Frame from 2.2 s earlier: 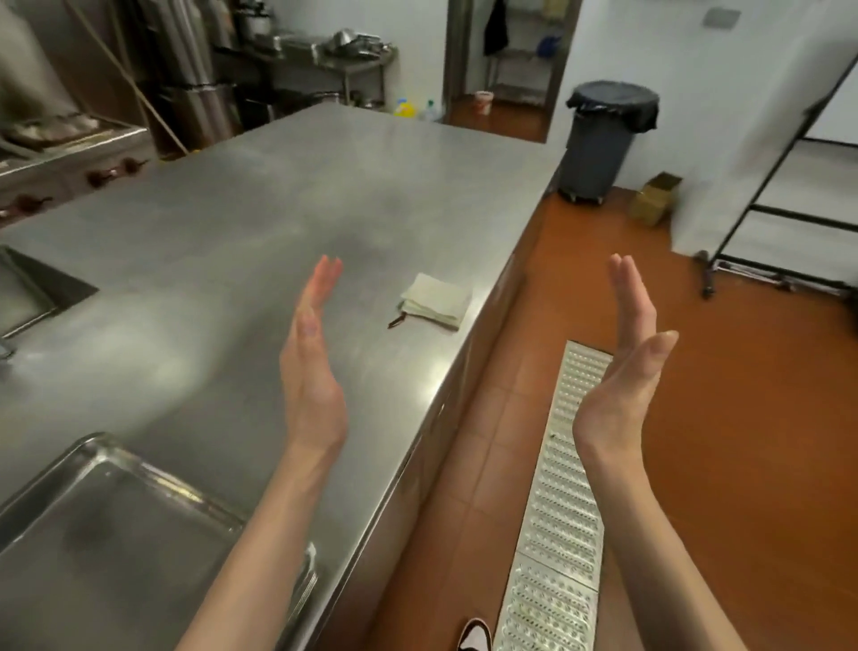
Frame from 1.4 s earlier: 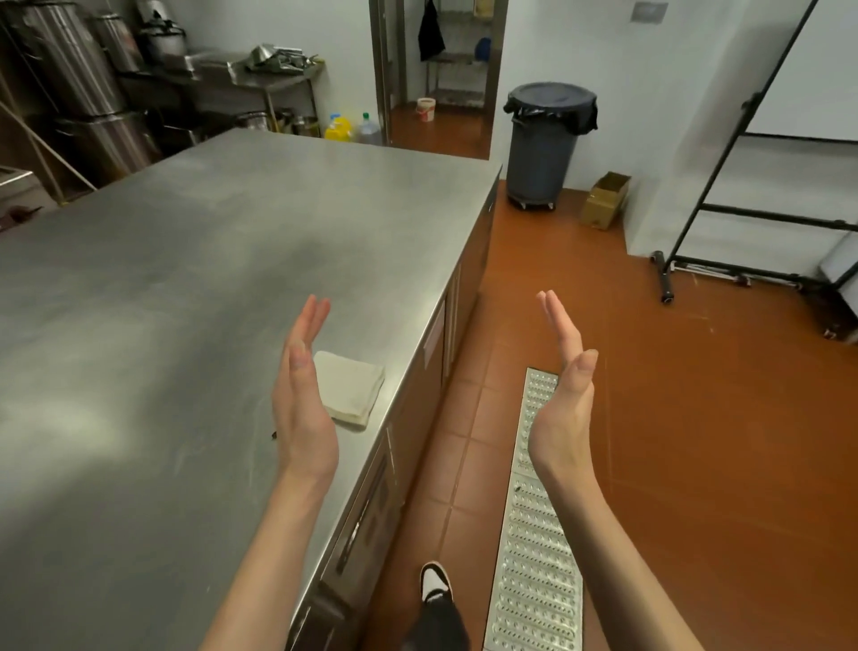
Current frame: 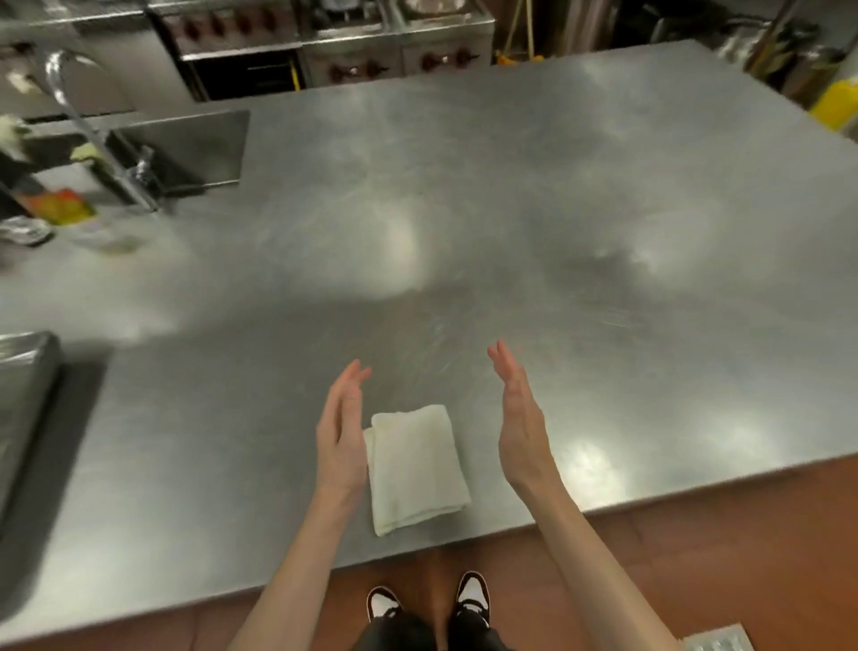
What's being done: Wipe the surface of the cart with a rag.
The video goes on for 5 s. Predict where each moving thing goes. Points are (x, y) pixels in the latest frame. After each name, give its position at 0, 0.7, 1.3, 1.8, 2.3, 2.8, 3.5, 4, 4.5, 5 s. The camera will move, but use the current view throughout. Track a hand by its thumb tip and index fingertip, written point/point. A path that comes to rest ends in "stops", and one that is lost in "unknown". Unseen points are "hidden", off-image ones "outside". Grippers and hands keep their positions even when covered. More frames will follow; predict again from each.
cream rag with dark loop: (416, 467) (417, 466) (389, 436) (270, 449) outside outside outside hidden hidden hidden
left hand: (355, 386)/(365, 368) (399, 459)/(383, 466) (341, 428)/(349, 420) (103, 446)/(117, 413) outside outside unknown
right hand: (511, 374)/(498, 344) (430, 448)/(451, 423) (407, 392)/(393, 412) (290, 402)/(268, 410) outside outside unknown

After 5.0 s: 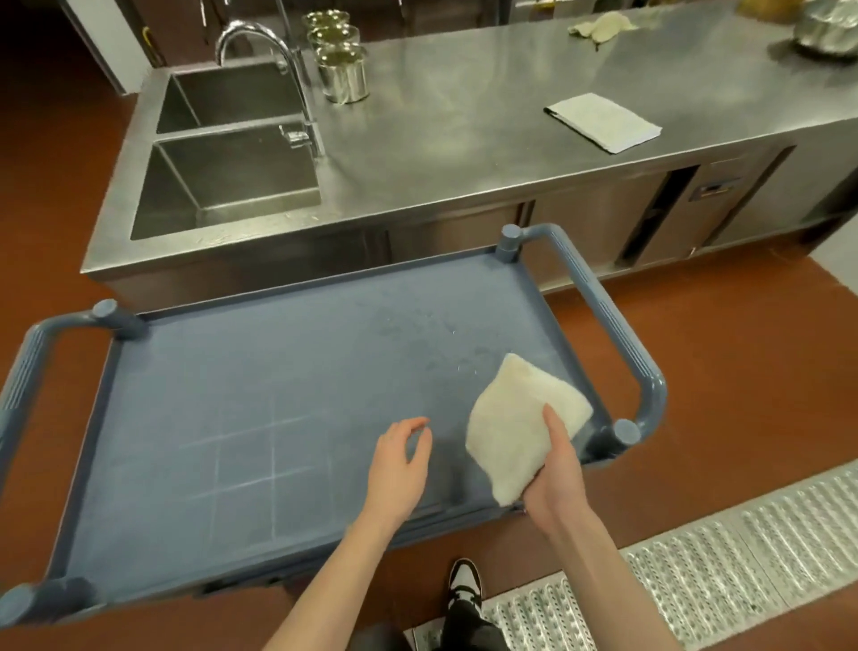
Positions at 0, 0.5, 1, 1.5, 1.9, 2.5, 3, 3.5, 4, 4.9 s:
cream rag with dark loop: (520, 424) (512, 429) (476, 443) (502, 434) (483, 434) (538, 416) (471, 433) (536, 417) (475, 438) (512, 423)
left hand: (426, 431)/(428, 419) (431, 466)/(416, 431) (419, 466)/(408, 430) (419, 462)/(408, 429) (417, 460)/(406, 428) (418, 460)/(406, 427) (413, 462)/(405, 431) (410, 467)/(401, 431) (410, 469)/(401, 432) (372, 478)/(360, 438)
right hand: (543, 405)/(520, 403) (495, 467)/(484, 418) (439, 478)/(445, 434) (458, 440)/(470, 400) (444, 443)/(453, 399) (500, 414)/(521, 378) (432, 437)/(448, 398) (505, 421)/(527, 383) (440, 447)/(456, 404) (482, 425)/(501, 389)

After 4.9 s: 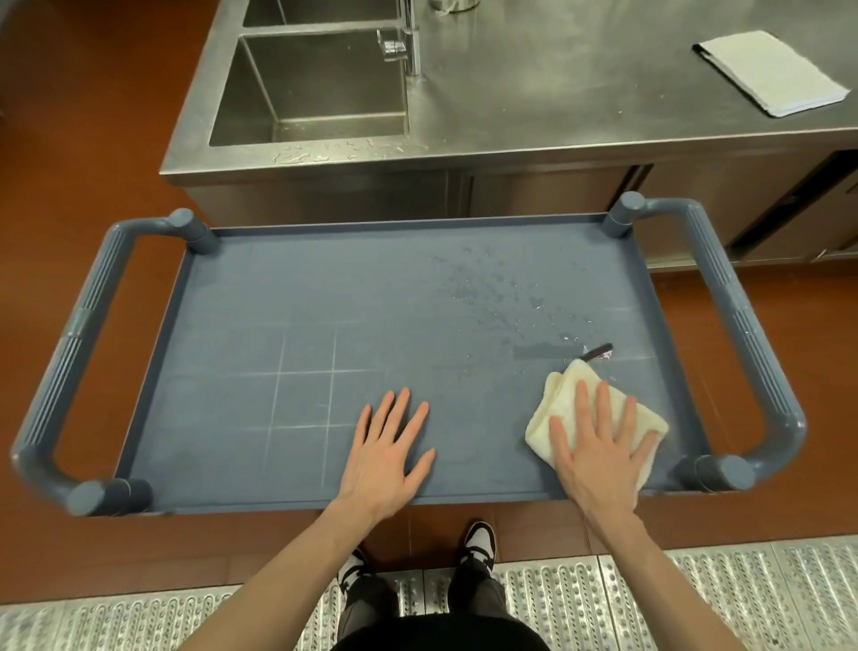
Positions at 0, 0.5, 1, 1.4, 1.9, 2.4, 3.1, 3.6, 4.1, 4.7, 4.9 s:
cream rag with dark loop: (594, 427) (483, 426) (537, 421) (400, 431) (474, 422) (399, 427) (414, 427) (343, 433) (181, 436) (275, 438) (327, 422)
left hand: (429, 449)/(421, 404) (409, 447)/(408, 405) (351, 449)/(347, 405) (346, 445)/(347, 406) (312, 445)/(312, 406) (291, 442)/(289, 405) (261, 444)/(269, 410) (240, 442)/(245, 408) (178, 429)/(188, 394) (199, 427)/(202, 398) (212, 422)/(215, 393)
right hand: (559, 421)/(587, 386) (454, 426)/(474, 385) (505, 420)/(528, 382) (365, 434)/(379, 390) (447, 428)/(476, 391) (367, 431)/(391, 391) (387, 433)/(413, 392) (313, 441)/(330, 398) (186, 453)/(163, 409) (252, 457)/(263, 413) (306, 435)/(327, 394)

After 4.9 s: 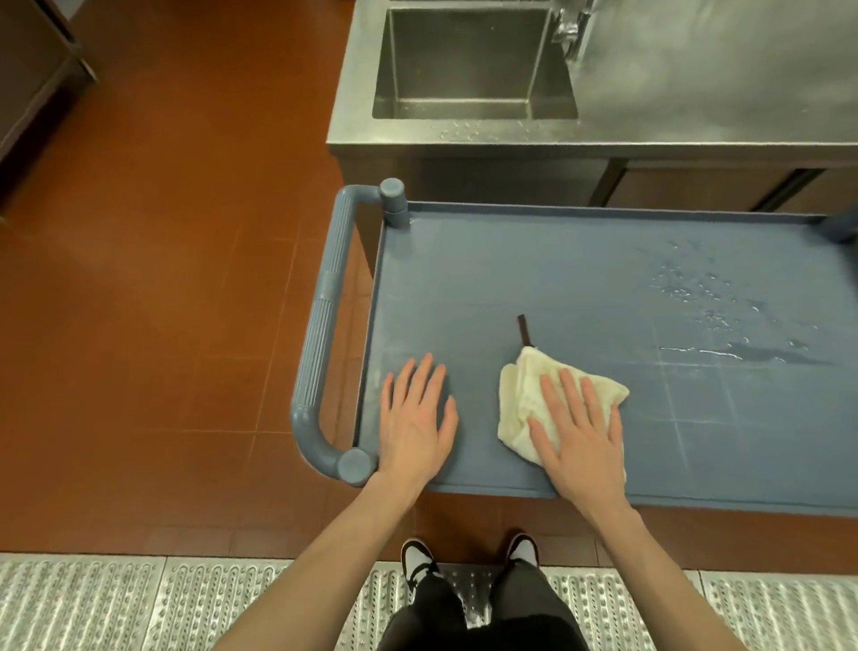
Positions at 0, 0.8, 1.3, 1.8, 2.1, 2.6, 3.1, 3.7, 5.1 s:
cream rag with dark loop: (558, 411) (651, 364) (740, 357) outside (853, 368) (712, 348) (808, 336) (789, 345) (757, 336)
left hand: (445, 400)/(437, 370) (593, 361)/(582, 339) (638, 343)/(628, 321) (637, 342)/(631, 318) stops
right hand: (538, 422)/(550, 382) (632, 370)/(649, 337) (724, 361)/(737, 332) (846, 370)/outside (824, 362)/(842, 342) (682, 354)/(688, 317) (791, 343)/(802, 313) (756, 343)/(764, 317) (738, 347)/(740, 318)

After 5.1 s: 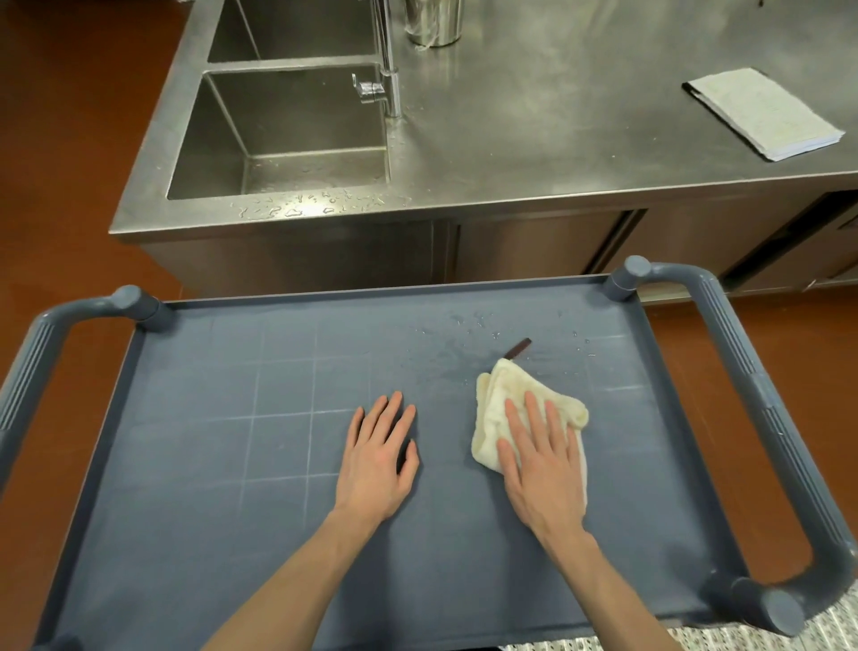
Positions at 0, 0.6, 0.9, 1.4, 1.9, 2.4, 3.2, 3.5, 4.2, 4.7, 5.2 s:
cream rag with dark loop: (528, 425) (466, 418) (502, 418) (476, 434) (323, 466) (375, 447) (248, 473) (341, 461) (175, 465) (256, 496) (227, 429)
left hand: (407, 442)/(408, 409) (395, 450)/(392, 411) (367, 458)/(355, 412) (347, 464)/(329, 418) (264, 472)/(266, 432) (200, 491)/(197, 446) (177, 495)/(177, 449) (167, 494)/(162, 450) (131, 483)/(119, 438) (156, 489)/(142, 445) (155, 490)/(132, 439)
right hand: (508, 442)/(515, 404) (446, 428)/(462, 386) (504, 424)/(517, 387) (472, 438)/(476, 406) (285, 468)/(308, 427) (369, 442)/(394, 415) (231, 472)/(253, 434) (332, 459)/(357, 432) (161, 468)/(157, 434) (250, 500)/(242, 467) (197, 430)/(212, 396)

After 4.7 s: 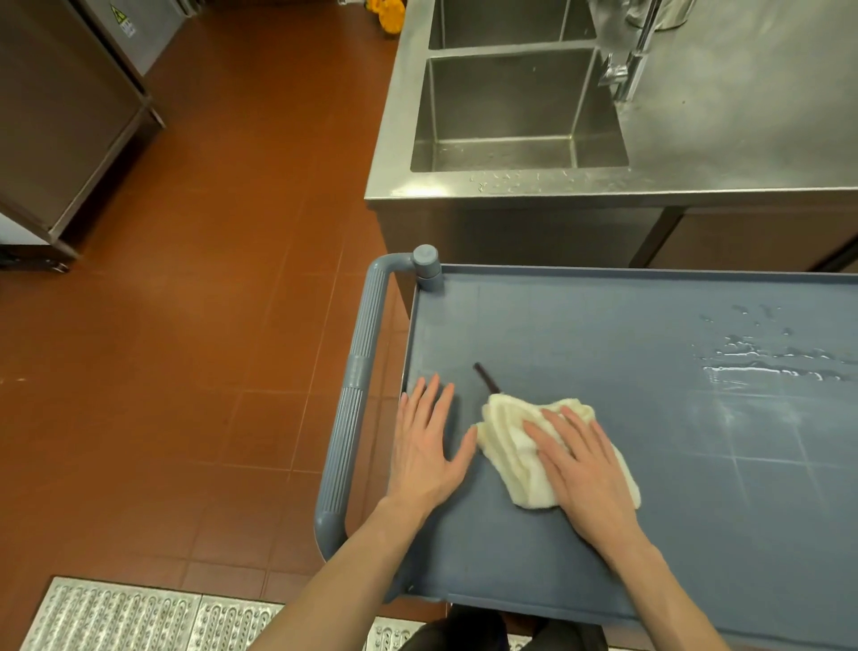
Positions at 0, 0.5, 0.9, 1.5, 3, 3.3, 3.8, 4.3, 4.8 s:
cream rag with dark loop: (551, 451) (515, 383) (496, 445) (660, 432) (845, 392) outside outside (794, 375) outside
left hand: (469, 426)/(448, 385) (469, 427)/(445, 377) (466, 425)/(440, 378) (469, 428)/(448, 386) (687, 386)/(668, 354) (699, 384)/(680, 352) stops
right hand: (546, 454)/(531, 422) (494, 380)/(495, 351) (471, 456)/(454, 429) (667, 441)/(658, 409) (853, 384)/(841, 352) outside (835, 399)/(842, 354) (766, 381)/(754, 342) outside

